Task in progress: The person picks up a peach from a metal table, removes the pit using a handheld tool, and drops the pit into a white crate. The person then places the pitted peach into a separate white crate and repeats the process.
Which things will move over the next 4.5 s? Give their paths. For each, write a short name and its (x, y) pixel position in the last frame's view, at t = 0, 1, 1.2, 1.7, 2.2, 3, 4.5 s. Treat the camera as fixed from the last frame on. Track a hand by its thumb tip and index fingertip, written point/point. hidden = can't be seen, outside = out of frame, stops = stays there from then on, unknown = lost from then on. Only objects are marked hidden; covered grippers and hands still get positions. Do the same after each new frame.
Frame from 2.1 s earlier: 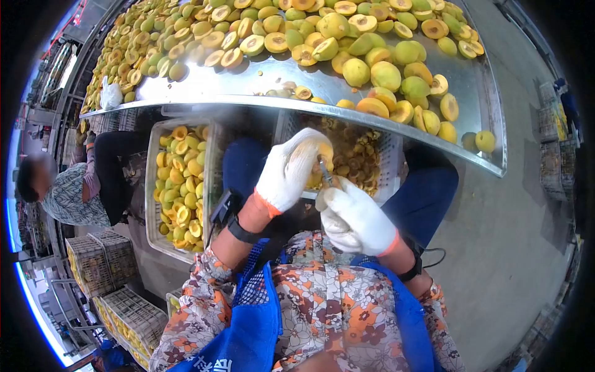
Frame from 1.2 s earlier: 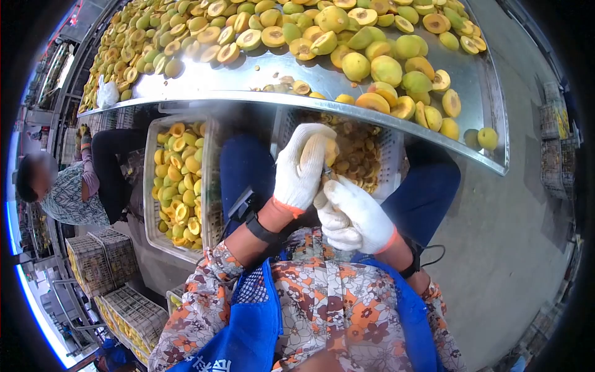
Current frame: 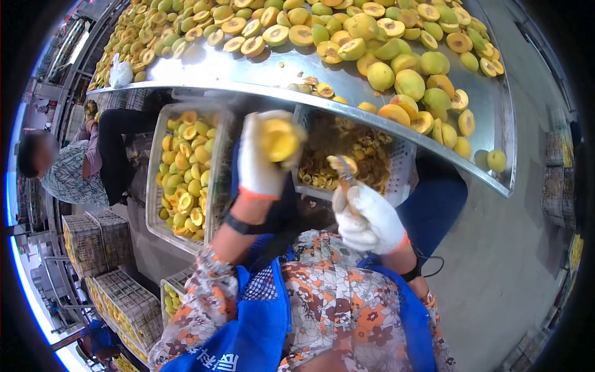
pitting knife with wooden handle: (348, 180) (357, 188) (361, 182) (343, 184) (348, 200) (354, 192) (368, 180)
yellow peach half: (329, 52) (325, 52) (309, 108) (328, 161) (346, 168) (350, 167) hidden
left hand: (250, 117)/(286, 119) (324, 58)/(319, 41) (314, 109)/(315, 90) (313, 131)/(340, 141) (328, 138)/(355, 153) (343, 137)/(356, 161) (185, 148)/(182, 146)
right hand: (355, 190)/(341, 209) (353, 201)/(358, 195) (348, 200)/(357, 185) (332, 208)/(332, 193) (336, 226)/(327, 224) (345, 209)/(338, 209) (365, 191)/(364, 200)

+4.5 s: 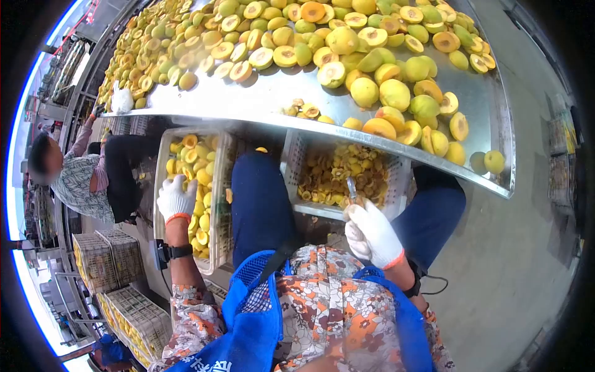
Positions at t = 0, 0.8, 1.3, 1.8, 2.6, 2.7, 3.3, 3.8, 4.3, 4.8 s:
pitting knife with wooden handle: (354, 197) (334, 200) (337, 201) (331, 214) (341, 206) (341, 207) (340, 212) (342, 207) (338, 211) (348, 196)
yellow-green peach half: (332, 74) (335, 83) (314, 175) (318, 198) (325, 192) (324, 192) (329, 195) (330, 191) (323, 197) (336, 184)
left hand: (185, 174)/(181, 172) (336, 91)/(322, 73) (292, 138)/(325, 151) (304, 160)/(329, 181) (291, 142)/(343, 171) (291, 142)/(342, 171) (335, 150)/(346, 188) (310, 139)/(347, 176) (313, 141)/(343, 186) (315, 145)/(352, 166)
right hand: (352, 209)/(352, 217) (328, 214)/(334, 219) (329, 222)/(341, 201) (322, 236)/(324, 220) (329, 220)/(339, 206) (329, 220)/(338, 207) (330, 236)/(327, 220) (332, 231)/(327, 216) (325, 235)/(325, 223) (345, 209)/(340, 209)

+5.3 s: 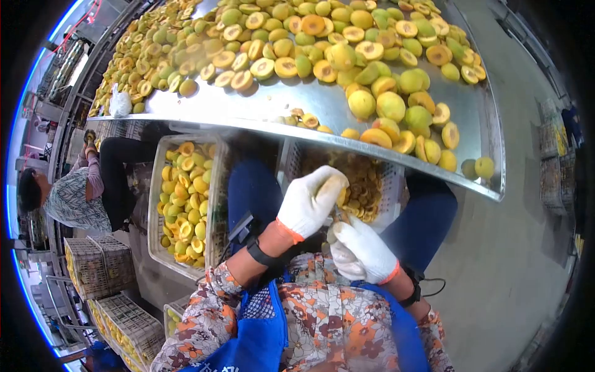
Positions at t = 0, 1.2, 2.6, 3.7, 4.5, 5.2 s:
pitting knife with wooden handle: (339, 216) (335, 225) (352, 212) (352, 201) (360, 202) (346, 208)
large yellow-green peach half: (362, 103) (362, 103) (362, 103) (323, 185) (332, 195) (337, 187)
left hand: (335, 178)/(344, 185) (336, 183)/(352, 191) (336, 118)/(342, 96) (304, 159)/(334, 166) (312, 176)/(341, 180) (332, 196)/(338, 161)
right hand: (337, 229)/(333, 237) (341, 223)/(328, 239) (345, 220)/(348, 224) (336, 223)/(347, 204) (354, 209)/(351, 210) (333, 239)/(331, 217)

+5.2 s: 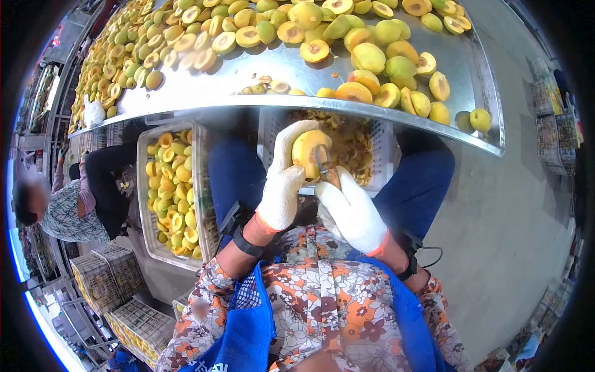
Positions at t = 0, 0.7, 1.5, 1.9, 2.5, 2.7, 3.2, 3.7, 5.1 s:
pitting knife with wooden handle: (329, 175) (327, 174) (328, 195) (321, 202) (290, 209) (277, 209) (339, 173) (347, 176) (341, 168)
large yellow-green peach half: (311, 153) (313, 147) (310, 156) (302, 167) (261, 189) (243, 192) hidden hidden hidden
orange peach half: (354, 93) (354, 93) (354, 93) (354, 93) (354, 93) (354, 93) (354, 93) (360, 92) (307, 155)
left hand: (305, 165)/(310, 124) (318, 138)/(325, 130) (318, 148)/(328, 142) (310, 163)/(309, 150) (277, 188)/(292, 183) (250, 184)/(267, 179) (187, 222)/(180, 221) (360, 97)/(351, 72) (287, 120)/(324, 132)
right hand: (319, 211)/(313, 187) (322, 182)/(316, 185) (332, 186)/(315, 208) (327, 186)/(312, 207) (302, 195)/(284, 222) (288, 198)/(276, 226) (334, 188)/(335, 191) (341, 189)/(352, 176) (339, 185)/(335, 175)

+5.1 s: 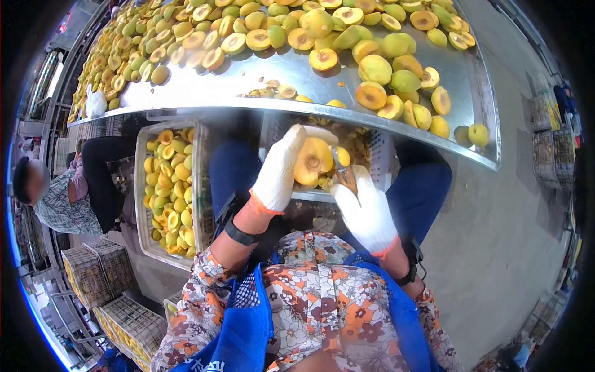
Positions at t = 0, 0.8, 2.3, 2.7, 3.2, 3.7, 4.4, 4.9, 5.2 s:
pitting knife with wooden handle: (344, 175) (334, 183) (324, 187) (316, 194) (346, 187) (350, 187) (335, 179) (331, 187) (336, 187)
orange peach half: (312, 161) (321, 163) (329, 165) (285, 143) (155, 174) hidden hidden hidden hidden
orange peach half: (371, 95) (371, 95) (371, 95) (371, 95) (371, 95) (372, 100) (315, 155) (322, 159) (326, 161)
left hand: (297, 126)/(331, 140) (303, 129)/(328, 147) (321, 145)/(334, 149) (256, 122)/(291, 125) (163, 171)/(155, 162) (375, 104)/(377, 85) (309, 135)/(324, 132) (313, 146)/(328, 147) (325, 146)/(335, 149)
right hand: (342, 192)/(338, 182) (327, 199)/(339, 181) (328, 195)/(320, 210) (324, 200)/(319, 213) (341, 200)/(346, 205) (343, 200)/(354, 186) (326, 201)/(334, 181) (326, 211)/(324, 194) (326, 213)/(325, 195)

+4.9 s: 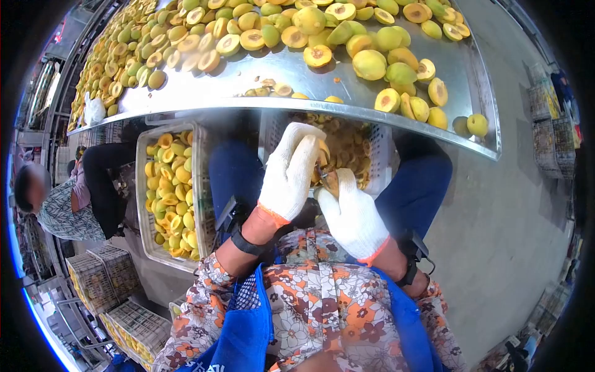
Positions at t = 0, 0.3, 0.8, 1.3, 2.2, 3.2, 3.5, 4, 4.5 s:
pitting knife with wooden handle: (330, 181) (335, 182) (339, 176) (338, 186) (341, 185) (324, 177) (310, 174) (328, 175) (351, 167)
orange peach half: (320, 153) (323, 156) (329, 155) (332, 158) (324, 159) (327, 157) (229, 152) hidden hidden
yellow peach half: (317, 56) (317, 56) (317, 56) (317, 56) (317, 56) (317, 56) (317, 56) (317, 56) (302, 65)
left hand: (309, 141)/(324, 141) (321, 140)/(331, 143) (319, 134)/(331, 135) (329, 144)/(338, 143) (335, 148)/(336, 145) (320, 140)/(336, 150) (207, 141)/(221, 138) (250, 83)/(237, 63) (313, 72)/(309, 59)
right hand: (326, 206)/(323, 189) (326, 208)/(324, 190) (334, 204)/(332, 185) (333, 210)/(329, 195) (333, 208)/(328, 210) (335, 181)/(323, 200) (318, 186)/(313, 201) (324, 191)/(331, 192) (342, 184)/(346, 184)

